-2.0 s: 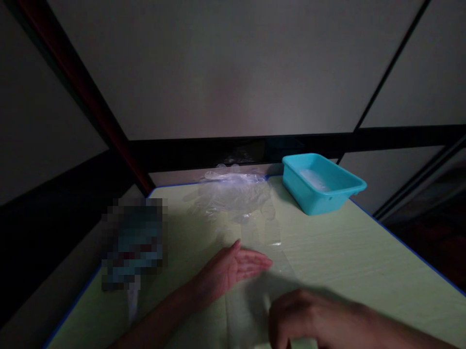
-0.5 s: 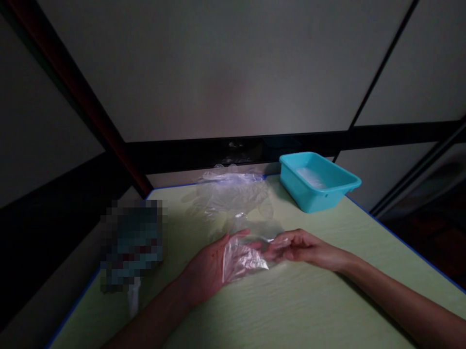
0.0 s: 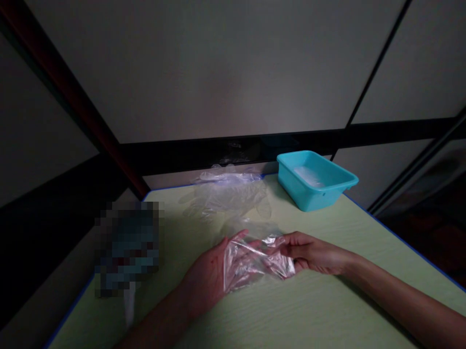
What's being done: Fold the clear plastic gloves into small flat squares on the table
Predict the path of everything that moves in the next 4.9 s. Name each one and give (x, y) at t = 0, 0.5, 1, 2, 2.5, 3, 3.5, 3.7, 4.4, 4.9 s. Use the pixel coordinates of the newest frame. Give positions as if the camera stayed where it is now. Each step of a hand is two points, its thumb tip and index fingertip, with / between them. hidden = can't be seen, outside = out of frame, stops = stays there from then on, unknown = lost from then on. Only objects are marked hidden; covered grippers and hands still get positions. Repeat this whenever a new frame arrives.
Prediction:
clear plastic glove: (255, 256) (257, 250) (259, 258) (252, 264) (255, 268) (255, 272) (254, 271) (255, 266) stops
left hand: (234, 235)/(248, 232) (241, 262)/(231, 221) (246, 281)/(243, 230) (237, 264)/(207, 225) (238, 272)/(220, 225) (243, 272)/(227, 226) (235, 283)/(246, 248) (254, 320)/(270, 270) outside/(285, 298) outside/(270, 277)
right hand: (281, 252)/(269, 253) (277, 240)/(270, 232) (277, 246)/(268, 232) (276, 256)/(269, 231) (278, 255)/(268, 231) (277, 260)/(267, 257) (281, 258)/(267, 245) (284, 250)/(271, 235) (284, 263)/(276, 256) (286, 281)/(292, 287)

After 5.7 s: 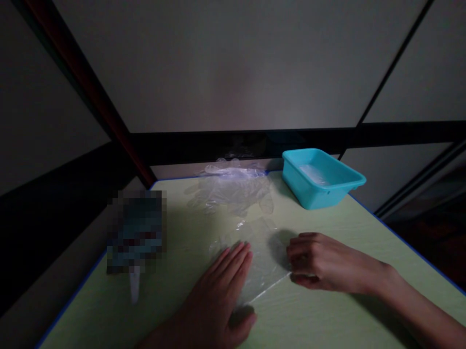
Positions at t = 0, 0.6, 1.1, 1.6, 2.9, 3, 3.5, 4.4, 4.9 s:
left hand: (246, 318)/(259, 256) outside/(273, 281) (269, 348)/(277, 282) (250, 308)/(263, 267) (231, 268)/(237, 237) (233, 272)/(237, 240) (229, 266)/(237, 240) (229, 266)/(238, 260) (233, 277)/(245, 270)
right hand: (291, 277)/(304, 283) (275, 266)/(269, 268) (263, 271)/(249, 240) (270, 264)/(255, 244) (271, 286)/(251, 257) (270, 292)/(250, 250) (280, 295)/(268, 276) (284, 283)/(294, 287) (286, 279)/(293, 283)

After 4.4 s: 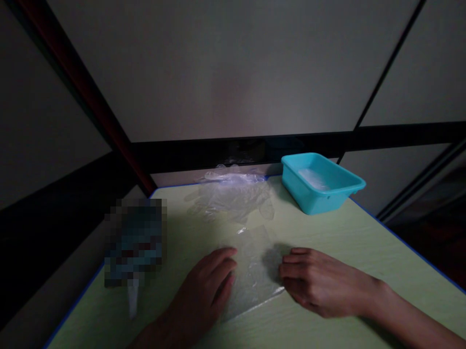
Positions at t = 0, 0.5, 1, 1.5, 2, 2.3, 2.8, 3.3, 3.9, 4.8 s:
clear plastic glove: (250, 271) (252, 271) (255, 266) (268, 282) (266, 279) stops
left hand: (230, 276)/(239, 270) (234, 287)/(246, 280) (243, 331)/(255, 271) (234, 290)/(247, 301) (223, 260)/(229, 304) (223, 253)/(223, 266) (220, 260)/(226, 258) (236, 273)/(244, 240) (232, 272)/(241, 241) (231, 275)/(241, 244)
right hand: (286, 293)/(297, 297) (288, 288)/(296, 293) (288, 265)/(280, 267) (293, 243)/(297, 250) (283, 232)/(287, 236) (284, 241)/(279, 236) (273, 268)/(263, 243) (264, 284)/(255, 253) (283, 269)/(270, 236) (283, 261)/(273, 237)

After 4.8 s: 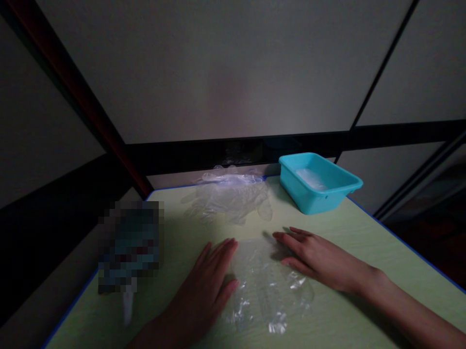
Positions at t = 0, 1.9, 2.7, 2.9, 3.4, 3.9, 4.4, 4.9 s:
clear plastic glove: (264, 283) (293, 312) stops
left hand: (230, 278)/(240, 246) (262, 347)/(276, 322) outside/(270, 291) (264, 348)/(270, 289) outside/(269, 289) (265, 348)/(270, 289) outside/(270, 289) (263, 346)/(270, 289)
right hand: (283, 262)/(272, 238) (274, 308)/(251, 268) (272, 301)/(251, 267) stops

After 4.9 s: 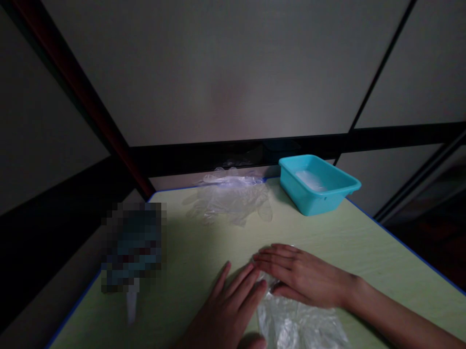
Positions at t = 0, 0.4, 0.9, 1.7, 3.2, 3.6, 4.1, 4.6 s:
left hand: (264, 344)/(270, 288) (262, 344)/(268, 288) (253, 336)/(266, 284) (250, 332)/(262, 281) (246, 325)/(263, 283) stops
right hand: (273, 299)/(253, 266) (274, 295)/(254, 263) (274, 290)/(255, 259) (276, 287)/(259, 259) (276, 286)/(258, 265) stops

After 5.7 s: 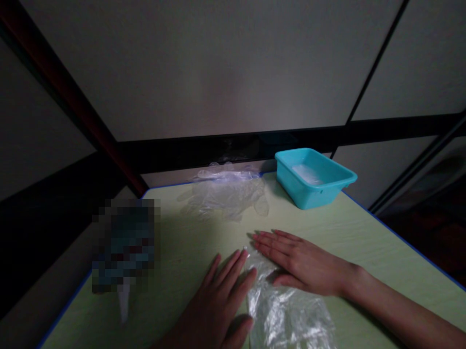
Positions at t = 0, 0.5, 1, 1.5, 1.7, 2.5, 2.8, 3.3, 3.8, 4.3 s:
right hand: (273, 291)/(252, 246) (277, 300)/(256, 249) unknown

